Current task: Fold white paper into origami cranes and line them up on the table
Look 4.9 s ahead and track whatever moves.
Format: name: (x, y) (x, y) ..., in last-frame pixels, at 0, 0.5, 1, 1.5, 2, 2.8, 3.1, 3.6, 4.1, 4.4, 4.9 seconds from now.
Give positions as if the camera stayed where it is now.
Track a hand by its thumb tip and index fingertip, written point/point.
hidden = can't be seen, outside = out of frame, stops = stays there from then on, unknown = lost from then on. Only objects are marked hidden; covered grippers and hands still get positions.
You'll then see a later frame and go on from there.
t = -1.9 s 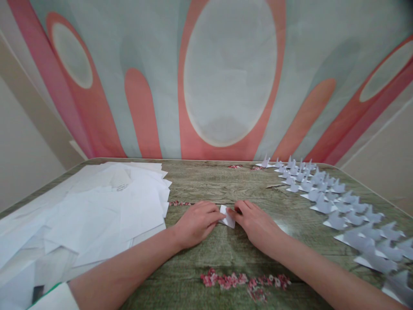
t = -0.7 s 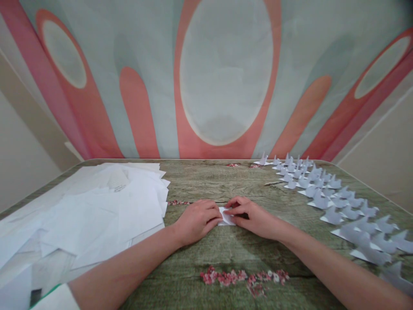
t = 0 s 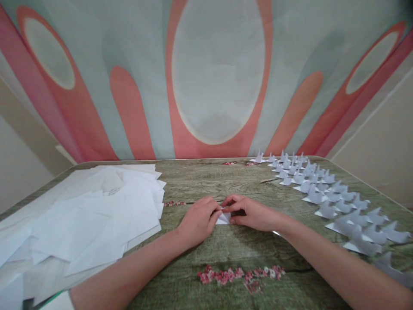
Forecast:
small folded white paper: (223, 216) (225, 217) (224, 214) (224, 214) (224, 214) (224, 214) (226, 216) (226, 217) (226, 217) (227, 219) (227, 225)
left hand: (220, 213)/(219, 217) (219, 212)/(219, 216) (218, 213)/(219, 216) (219, 213)/(219, 216) (219, 212)/(220, 215) (218, 220)/(221, 221) (220, 224)/(223, 225) (222, 227)/(224, 228) (223, 222)/(224, 226) (224, 221)/(226, 224) (224, 226)/(226, 232)
right hand: (231, 222)/(219, 216) (241, 220)/(221, 215) (256, 237)/(226, 223) (255, 237)/(227, 222) (254, 237)/(227, 224) (246, 227)/(231, 218) (236, 223)/(232, 221) (235, 224)/(234, 226) (239, 224)/(237, 226) (239, 221)/(238, 227) (238, 228)/(238, 228)

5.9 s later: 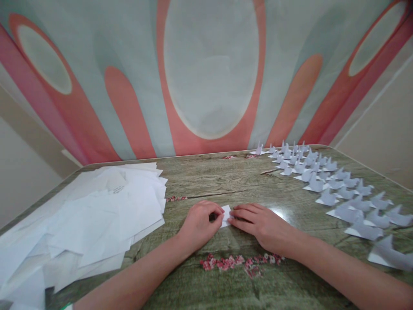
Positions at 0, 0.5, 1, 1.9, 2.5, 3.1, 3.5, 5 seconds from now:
left hand: (221, 216)/(224, 221) (220, 216)/(222, 214) (220, 215)/(222, 216) (218, 219)/(224, 217) (215, 231)/(222, 219) (210, 230)/(220, 220) (210, 229)/(218, 220) (219, 225)/(224, 216)
right hand: (245, 227)/(228, 222) (243, 228)/(228, 223) (244, 228)/(227, 223) (243, 228)/(226, 221) (240, 229)/(226, 221) (242, 229)/(226, 221) (243, 229)/(227, 221) (241, 219)/(230, 219)

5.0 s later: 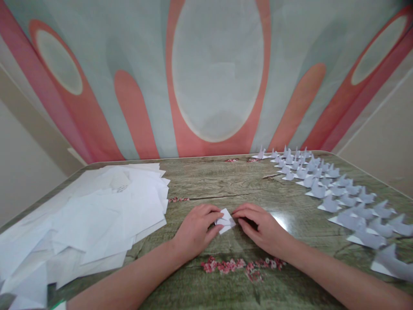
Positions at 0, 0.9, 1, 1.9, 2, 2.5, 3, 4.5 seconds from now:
left hand: (221, 227)/(226, 218) (223, 229)/(228, 210) (223, 229)/(227, 208) (226, 235)/(227, 231) (228, 238)/(227, 233) (224, 232)/(226, 234) (223, 228)/(224, 232) (226, 238)/(229, 232)
right hand: (243, 222)/(233, 222) (236, 226)/(232, 220) (236, 226)/(233, 225) (238, 229)/(238, 234) (238, 230)/(237, 233) (238, 230)/(236, 232) (238, 228)/(237, 231) (242, 227)/(236, 227)

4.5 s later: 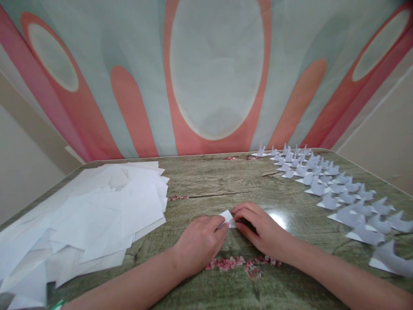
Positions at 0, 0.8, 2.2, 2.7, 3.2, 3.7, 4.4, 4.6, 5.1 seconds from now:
left hand: (225, 235)/(228, 230) (226, 236)/(227, 231) (222, 236)/(229, 229) (223, 227)/(227, 227) (223, 225)/(222, 226) (221, 223)/(221, 228) (222, 222)/(222, 226) (222, 222)/(222, 226) (222, 222)/(226, 220)
right hand: (242, 224)/(236, 225) (244, 232)/(233, 228) (244, 237)/(234, 231) (243, 235)/(234, 231) (243, 235)/(232, 229) (242, 236)/(232, 229) stops

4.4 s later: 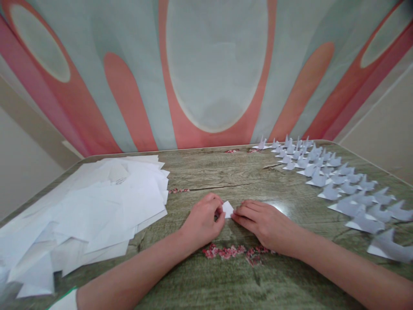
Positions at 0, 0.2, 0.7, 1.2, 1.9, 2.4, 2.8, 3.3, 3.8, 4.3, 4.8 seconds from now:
left hand: (222, 213)/(223, 217) (222, 213)/(223, 217) (223, 214)/(226, 211) (222, 213)/(225, 211) (219, 213)/(223, 210) (231, 237)/(227, 218) (222, 229)/(219, 218) (223, 230)/(225, 219) (222, 221)/(227, 209) (221, 222)/(227, 207) (222, 220)/(230, 213)
right hand: (241, 225)/(233, 221) (241, 225)/(234, 222) (240, 227)/(232, 222) (240, 226)/(233, 223) (241, 224)/(236, 224) (242, 225)/(236, 223) (241, 224)/(238, 224) (241, 222)/(233, 221) (240, 228)/(228, 226) (242, 216)/(233, 213) (237, 218)/(233, 217)

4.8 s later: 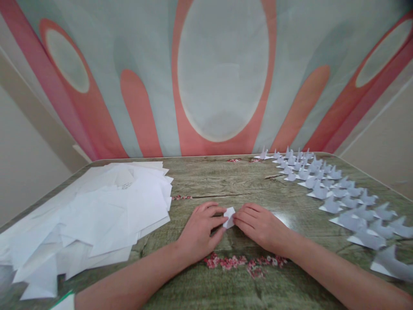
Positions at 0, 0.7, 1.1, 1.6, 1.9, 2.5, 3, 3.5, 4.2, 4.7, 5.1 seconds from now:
left hand: (225, 229)/(233, 222) (227, 231)/(228, 231) (225, 228)/(227, 227) (225, 226)/(227, 226) (224, 225)/(225, 226) (224, 225)/(226, 226) (224, 229)/(231, 230) (224, 238)/(230, 231) (223, 241)/(230, 231) (220, 238)/(224, 233) (216, 241)/(217, 242)
right hand: (240, 227)/(235, 226) (235, 228)/(234, 228) (235, 222)/(235, 226) (235, 220)/(236, 225) (236, 219)/(235, 223) (236, 220)/(236, 222) (236, 220)/(237, 220) (236, 219)/(236, 219) (241, 227)/(228, 223) (240, 231)/(229, 225) (239, 231)/(229, 224)

